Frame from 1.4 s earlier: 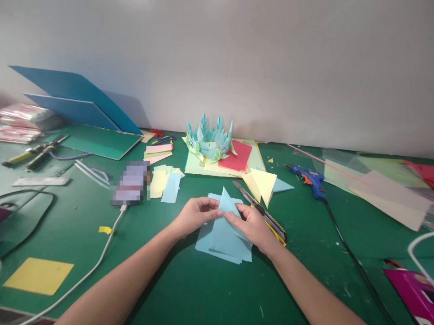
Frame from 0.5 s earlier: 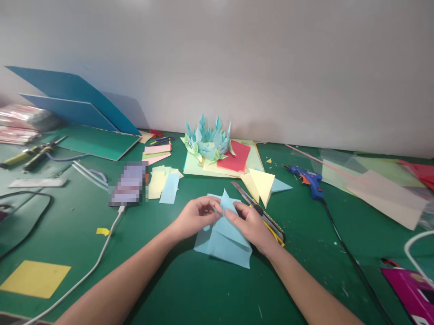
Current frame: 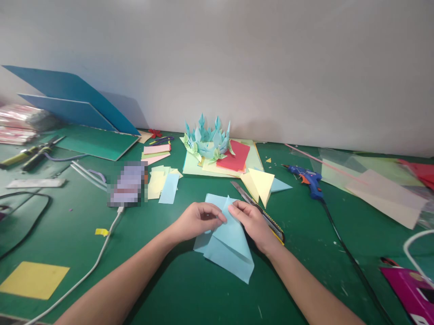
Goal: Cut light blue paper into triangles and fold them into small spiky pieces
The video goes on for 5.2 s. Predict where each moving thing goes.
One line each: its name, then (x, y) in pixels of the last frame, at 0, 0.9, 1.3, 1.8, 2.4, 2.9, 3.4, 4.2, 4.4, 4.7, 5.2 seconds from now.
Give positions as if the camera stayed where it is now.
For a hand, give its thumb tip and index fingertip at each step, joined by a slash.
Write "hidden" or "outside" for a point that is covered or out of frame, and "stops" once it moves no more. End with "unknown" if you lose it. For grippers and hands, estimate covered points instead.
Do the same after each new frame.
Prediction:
light blue paper sheet, folded into a triangle: (231, 240) (227, 243) (226, 247) (225, 249) (229, 251) (226, 251) (225, 227) (218, 231) (217, 231) (217, 229) (213, 225)
left hand: (224, 224)/(226, 225) (218, 225)/(226, 223) (214, 229)/(229, 222) (214, 230)/(230, 225) (224, 232)/(234, 227) (222, 231)/(233, 227) (216, 213)/(222, 205) (210, 211)/(219, 208) (210, 211)/(219, 208) (209, 211)/(218, 210) (204, 202)/(214, 204)
right hand: (227, 206)/(235, 218) (225, 203)/(234, 216) (222, 205)/(231, 214) (225, 205)/(232, 214) (226, 205)/(233, 212) (225, 206)/(230, 212) (227, 203)/(230, 202) (221, 214)/(212, 206) (222, 214)/(212, 207) (229, 217)/(222, 222) (229, 220)/(220, 222)

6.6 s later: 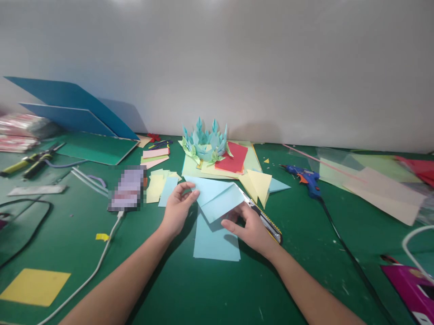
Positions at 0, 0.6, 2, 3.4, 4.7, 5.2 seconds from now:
light blue paper sheet, folded into a triangle: (216, 197) (236, 201) (214, 216) (215, 214) stops
left hand: (201, 192)/(193, 188) (213, 203)/(211, 200) (208, 215)/(217, 219) (208, 218)/(215, 217) (207, 219)/(215, 221) (206, 219)/(215, 221)
right hand: (221, 221)/(224, 210) (238, 205)/(237, 204) (220, 222)/(219, 223) (226, 214)/(223, 207) (228, 217)/(225, 215) (230, 221)/(225, 226)

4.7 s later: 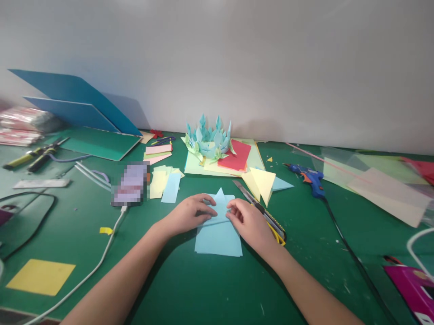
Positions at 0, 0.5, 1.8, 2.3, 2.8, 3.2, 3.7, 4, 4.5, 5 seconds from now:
yellow utility knife: (263, 213) (263, 213) (263, 213) (258, 208) (256, 222) (255, 216) (255, 217) (256, 219) (253, 219) (247, 221)
left hand: (209, 215)/(217, 217) (209, 216)/(217, 217) (208, 217)/(215, 219) (214, 226)/(216, 221) (215, 225)/(214, 220) (214, 212)/(218, 218) stops
right hand: (230, 214)/(227, 212) (232, 218)/(228, 223) (226, 215)/(223, 219) (256, 209)/(255, 206) (255, 222)/(239, 217) (250, 219)/(233, 217) (251, 221)/(235, 219) (255, 223)/(238, 223) (250, 223)/(234, 224) (244, 225)/(227, 223)

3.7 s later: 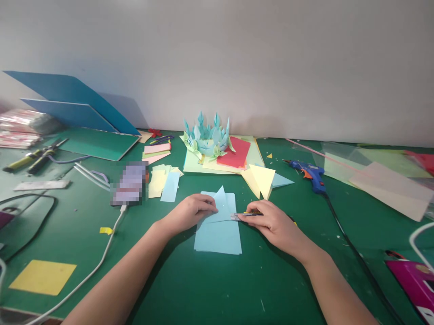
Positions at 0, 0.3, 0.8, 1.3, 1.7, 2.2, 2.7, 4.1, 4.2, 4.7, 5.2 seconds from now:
light blue paper sheet, folded into a triangle: (220, 206) (220, 207) (220, 207) (219, 206) (219, 207) (220, 205) (219, 207) (274, 172) (286, 169) (271, 175) (283, 185)
yellow utility knife: (254, 214) (255, 216) (252, 216) (246, 218) (242, 219) (232, 222) (229, 225) (263, 207) stops
light blue paper strip: hidden hidden hidden hidden hidden hidden hidden (168, 183) (175, 179) (157, 183) (157, 183)
left hand: (213, 210)/(219, 216) (212, 211)/(219, 218) (213, 212)/(219, 219) (215, 211)/(219, 219) (215, 211)/(218, 220) (216, 211)/(219, 220) (210, 206)/(217, 211) (175, 175)/(183, 171) (167, 176)/(179, 168) (207, 199)/(210, 187) (212, 214)/(215, 192)
right hand: (250, 219)/(234, 217) (254, 220)/(238, 220) (250, 221)/(234, 221) (243, 222)/(226, 221) (239, 223)/(225, 223) (230, 226)/(216, 224) (236, 227)/(221, 225) (287, 190)/(284, 183) (295, 187)/(295, 180) (277, 190)/(277, 184) (244, 213)/(234, 211)

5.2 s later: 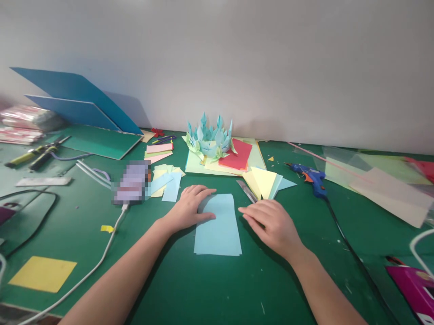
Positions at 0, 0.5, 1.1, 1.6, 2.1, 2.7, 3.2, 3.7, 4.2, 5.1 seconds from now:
light blue paper sheet: (218, 225) (219, 225) (219, 226) (225, 217) (219, 218) (218, 222) (230, 224) (231, 224) (232, 229) (228, 240)
light blue paper sheet: hidden (195, 243) (193, 232) (226, 199) stops
left hand: (213, 215)/(217, 192) (212, 208)/(221, 195) (211, 197)/(212, 197) (213, 194)/(207, 197) (217, 193)/(206, 196) (220, 199)/(213, 202) (224, 205)/(213, 196) (226, 211)/(218, 203) (226, 214)/(220, 212) (223, 223)/(229, 226)
right hand: (246, 215)/(236, 212) (242, 213)/(237, 197) (238, 200)/(239, 201) (247, 196)/(248, 198) (227, 216)/(220, 217) (225, 212)/(225, 210) (227, 210)/(225, 212) (227, 208)/(227, 210) (231, 206)/(229, 211) (232, 206)/(242, 215)

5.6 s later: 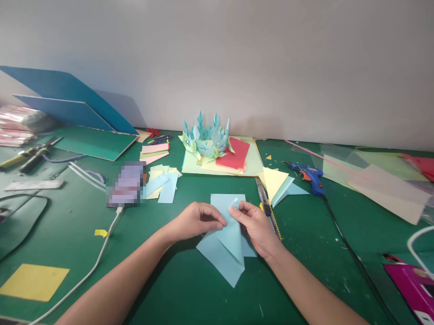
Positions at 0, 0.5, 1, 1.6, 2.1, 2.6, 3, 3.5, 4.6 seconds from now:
light blue paper sheet: (225, 244) (225, 246) (226, 250) (225, 253) (225, 250) (218, 215) (218, 217) (215, 221) (212, 222)
light blue paper sheet: (223, 200) (223, 200) (223, 200) (223, 200) (223, 200) (244, 198) (219, 254) stops
left hand: (224, 226)/(227, 228) (223, 227)/(230, 228) (221, 233)/(233, 229) (218, 235)/(234, 229) (217, 232)/(232, 223) (210, 209)/(216, 196) (209, 208)/(214, 196) (209, 212)/(215, 202) (210, 229)/(216, 207)
right hand: (229, 208)/(240, 217) (228, 209)/(239, 216) (232, 205)/(237, 213) (233, 204)/(234, 211) (233, 203)/(230, 206) (224, 217)/(231, 193) (228, 217)/(239, 188) (216, 225)/(215, 201) (212, 228)/(210, 207)

